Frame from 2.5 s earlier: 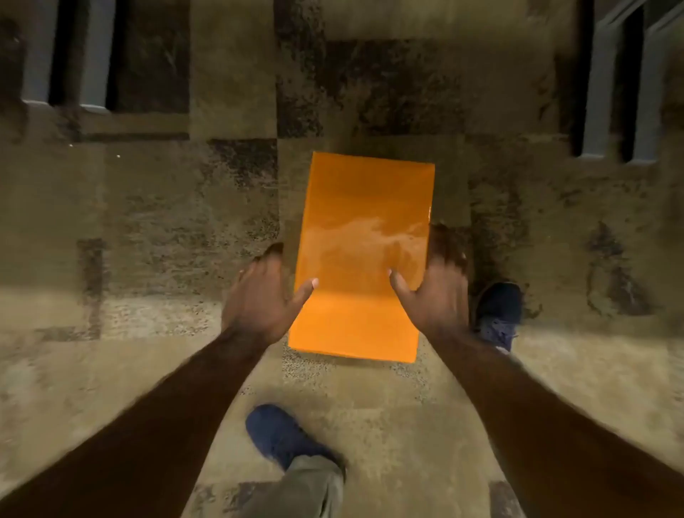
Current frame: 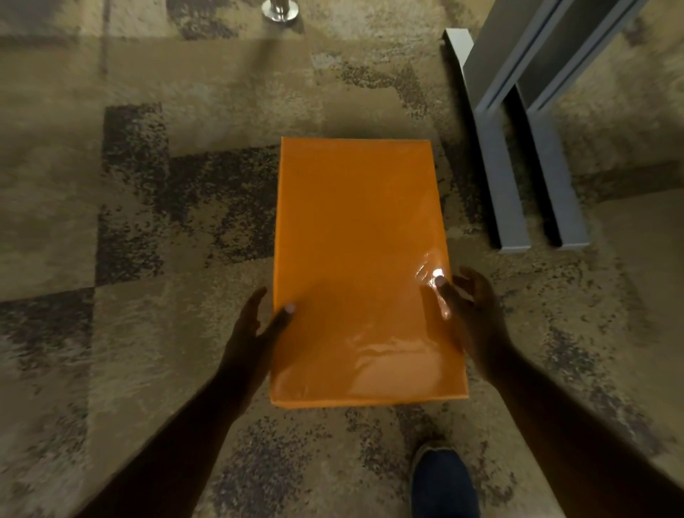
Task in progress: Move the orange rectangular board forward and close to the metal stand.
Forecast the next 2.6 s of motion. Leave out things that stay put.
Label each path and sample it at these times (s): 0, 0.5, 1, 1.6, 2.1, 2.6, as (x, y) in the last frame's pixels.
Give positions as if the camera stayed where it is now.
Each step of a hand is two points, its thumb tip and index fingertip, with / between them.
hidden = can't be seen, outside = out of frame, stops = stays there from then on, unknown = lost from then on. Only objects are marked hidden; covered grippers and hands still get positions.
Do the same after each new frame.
orange rectangular board: (363, 267) (362, 269) (363, 263) (396, 182) (442, 136) (447, 142)
left hand: (283, 295)/(267, 284) (310, 372)/(290, 324) (312, 362)/(296, 328) (354, 275)/(335, 242) (411, 216)/(384, 191) (422, 212)/(403, 189)
right hand: (441, 279)/(443, 281) (438, 353)/(431, 325) (428, 351)/(432, 323) (468, 257)/(468, 234) (501, 203)/(509, 192) (510, 195)/(517, 192)

